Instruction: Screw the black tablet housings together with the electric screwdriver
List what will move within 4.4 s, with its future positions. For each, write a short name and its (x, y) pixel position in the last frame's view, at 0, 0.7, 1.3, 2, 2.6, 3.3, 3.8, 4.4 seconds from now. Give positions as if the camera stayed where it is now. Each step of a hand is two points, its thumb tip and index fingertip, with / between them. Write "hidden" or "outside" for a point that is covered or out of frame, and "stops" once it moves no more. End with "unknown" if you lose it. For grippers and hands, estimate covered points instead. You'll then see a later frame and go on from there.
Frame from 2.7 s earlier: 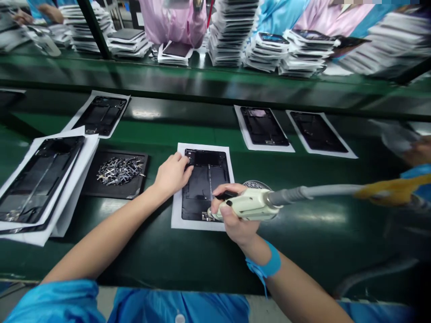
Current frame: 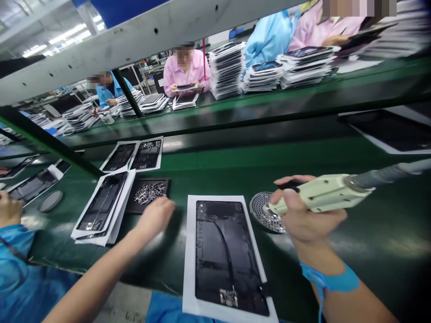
white electric screwdriver: (323, 194) (324, 194) (318, 194) (305, 197) (302, 196) (206, 184) (219, 183) (296, 173)
black tablet housing with loose cable on white sheet: (227, 253) (227, 253) (228, 249) (226, 244) (223, 243) (215, 250) (221, 250) (219, 199)
left hand: (172, 211)/(175, 217) (158, 192)/(159, 193) (195, 203)/(199, 204) (192, 204)/(198, 201) (192, 203)/(199, 201) (193, 202)/(199, 202) (202, 197)/(203, 196) (213, 167)/(212, 170)
right hand: (282, 186)/(287, 184) (279, 188)/(284, 184) (276, 188)/(281, 186) (270, 194)/(278, 187) (269, 194)/(279, 186) (190, 189)/(194, 180) (201, 186)/(206, 178) (268, 172)/(276, 166)

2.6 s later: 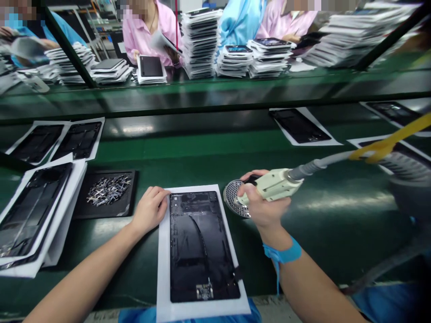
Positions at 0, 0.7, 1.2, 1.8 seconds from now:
white electric screwdriver: (275, 186) (181, 177) (197, 176) (270, 162)
black tablet housing with loose cable on white sheet: (200, 243) (191, 250) (198, 249) (195, 191)
left hand: (165, 198)/(172, 195) (165, 196)/(172, 196) (175, 189)/(176, 188) (187, 155)/(186, 158)
right hand: (245, 184)/(254, 176) (162, 184)/(167, 173) (176, 181)/(181, 171) (244, 161)/(252, 155)

